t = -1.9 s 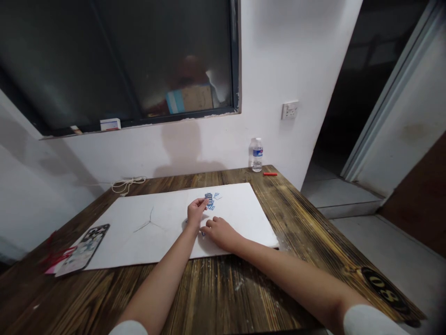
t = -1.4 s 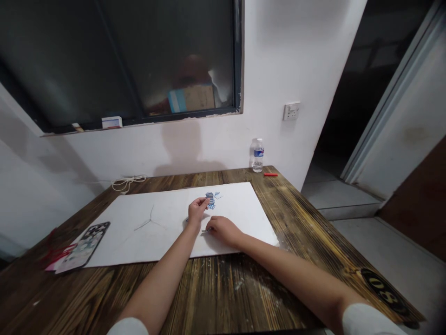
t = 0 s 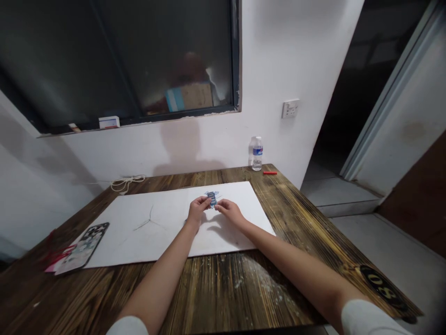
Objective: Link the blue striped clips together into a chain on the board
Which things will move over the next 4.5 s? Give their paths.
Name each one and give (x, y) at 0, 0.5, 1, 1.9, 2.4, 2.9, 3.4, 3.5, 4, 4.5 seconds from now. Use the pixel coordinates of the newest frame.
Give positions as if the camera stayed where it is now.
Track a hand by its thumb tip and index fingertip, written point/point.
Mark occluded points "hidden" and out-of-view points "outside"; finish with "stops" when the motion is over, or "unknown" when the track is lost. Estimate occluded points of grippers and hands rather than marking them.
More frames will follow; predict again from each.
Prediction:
chain of blue striped clips: (211, 197) (195, 194) (200, 212) (190, 194) (191, 195) (194, 195) (195, 197) (196, 196) (199, 198) (199, 199)
blue striped clip: (190, 221) (190, 221) (190, 221) (196, 223) (195, 222) (199, 226) (204, 230) (205, 230) (204, 230) hidden
left hand: (212, 199)/(210, 200) (196, 195)/(193, 197) (201, 213)/(201, 211) (191, 195)/(189, 194) (192, 195)/(190, 195) (195, 197)/(193, 197) (196, 197)/(194, 198) (196, 197)/(194, 198) (200, 199)/(197, 200) (201, 200)/(197, 200)
right hand: (214, 206)/(215, 208) (204, 240)/(198, 225) (206, 235)/(202, 225) (199, 243)/(199, 230) (200, 248)/(194, 227) (202, 233)/(204, 232) (203, 240)/(200, 229) (205, 241)/(201, 229) (206, 236)/(206, 234) (207, 234)/(206, 233)

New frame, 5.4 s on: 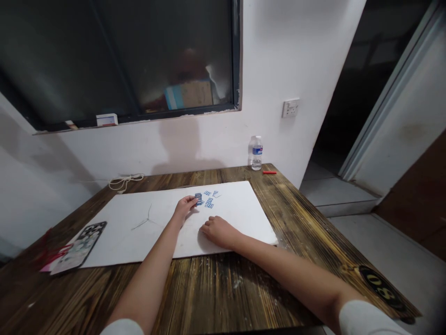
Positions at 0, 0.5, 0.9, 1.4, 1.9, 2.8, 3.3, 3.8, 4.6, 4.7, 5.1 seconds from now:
chain of blue striped clips: (199, 198) (199, 198) (199, 198) (199, 198) (204, 200) (210, 204) (198, 196) stops
left hand: (200, 199)/(197, 200) (200, 200)/(197, 200) (200, 200)/(197, 200) (200, 200)/(197, 200) (204, 201)/(201, 203) (210, 207)/(207, 208) (198, 197)/(196, 199) stops
right hand: (204, 233)/(207, 234) (206, 237)/(207, 237) (202, 256)/(204, 249) (204, 252)/(204, 253) (211, 216)/(208, 219) (214, 209)/(210, 210) (224, 207)/(221, 204) (228, 204)/(225, 206) (220, 199)/(216, 197) stops

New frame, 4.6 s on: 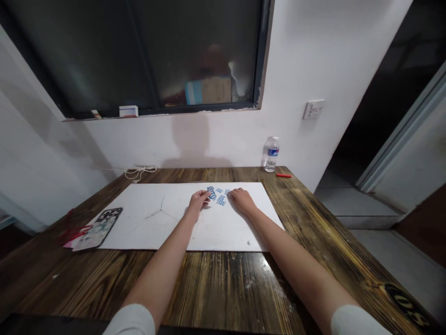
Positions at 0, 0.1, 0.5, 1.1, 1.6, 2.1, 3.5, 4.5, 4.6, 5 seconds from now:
chain of blue striped clips: (211, 192) (211, 192) (212, 191) (213, 192) (217, 195) (219, 198) (216, 194) (211, 191) stops
left hand: (212, 192)/(209, 195) (212, 193)/(209, 195) (214, 193)/(210, 195) (214, 194)/(211, 195) (219, 197)/(215, 199) (220, 199)/(217, 200) (215, 193)/(213, 194) stops
right hand: (232, 196)/(228, 194) (232, 197)/(228, 195) (232, 196)/(229, 196) (230, 197)/(225, 196) (224, 198)/(220, 197) (221, 201)/(221, 194) (221, 200)/(218, 196) (223, 204)/(223, 200) stops

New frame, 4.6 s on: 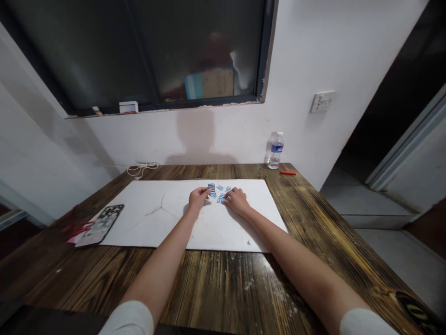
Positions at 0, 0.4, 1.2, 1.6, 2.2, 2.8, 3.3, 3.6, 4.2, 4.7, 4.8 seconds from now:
chain of blue striped clips: (211, 189) (212, 189) (212, 189) (212, 188) (217, 192) (219, 195) stops
left hand: (212, 189)/(210, 190) (212, 190)/(210, 190) (213, 190)/(210, 190) (213, 190)/(210, 190) (218, 193)/(214, 194) (220, 196)/(217, 196) (219, 198)/(217, 199) stops

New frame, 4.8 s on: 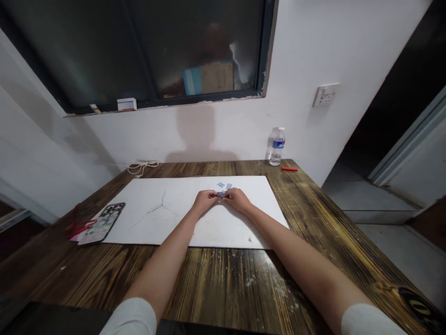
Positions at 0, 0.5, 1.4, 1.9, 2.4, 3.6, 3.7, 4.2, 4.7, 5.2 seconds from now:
chain of blue striped clips: (220, 195) (210, 187) (210, 186) (217, 191) (217, 192) (213, 187) (212, 186) (212, 187) (213, 187) (217, 192)
left hand: (220, 198)/(220, 198) (212, 188)/(209, 187) (213, 188)/(209, 188) (219, 193)/(215, 192) (221, 194)/(216, 193) (216, 189)/(213, 189) (215, 188)/(212, 188) (215, 188)/(212, 188) (216, 188)/(213, 189) (220, 192)/(216, 194)

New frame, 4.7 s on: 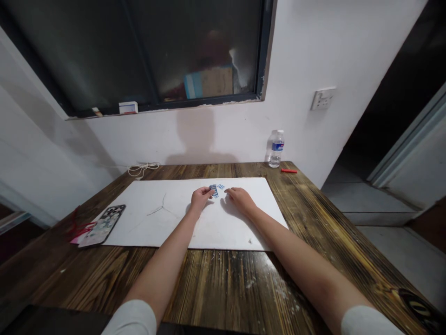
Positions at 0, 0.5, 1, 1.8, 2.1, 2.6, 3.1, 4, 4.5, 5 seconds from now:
right hand: (231, 195)/(224, 193) (226, 192)/(221, 193) (222, 197)/(219, 199) (220, 204)/(218, 192) (219, 210)/(214, 200) (218, 206)/(217, 207) (219, 207)/(219, 208) (221, 205)/(216, 202) (220, 208)/(217, 208) (220, 208)/(218, 210)

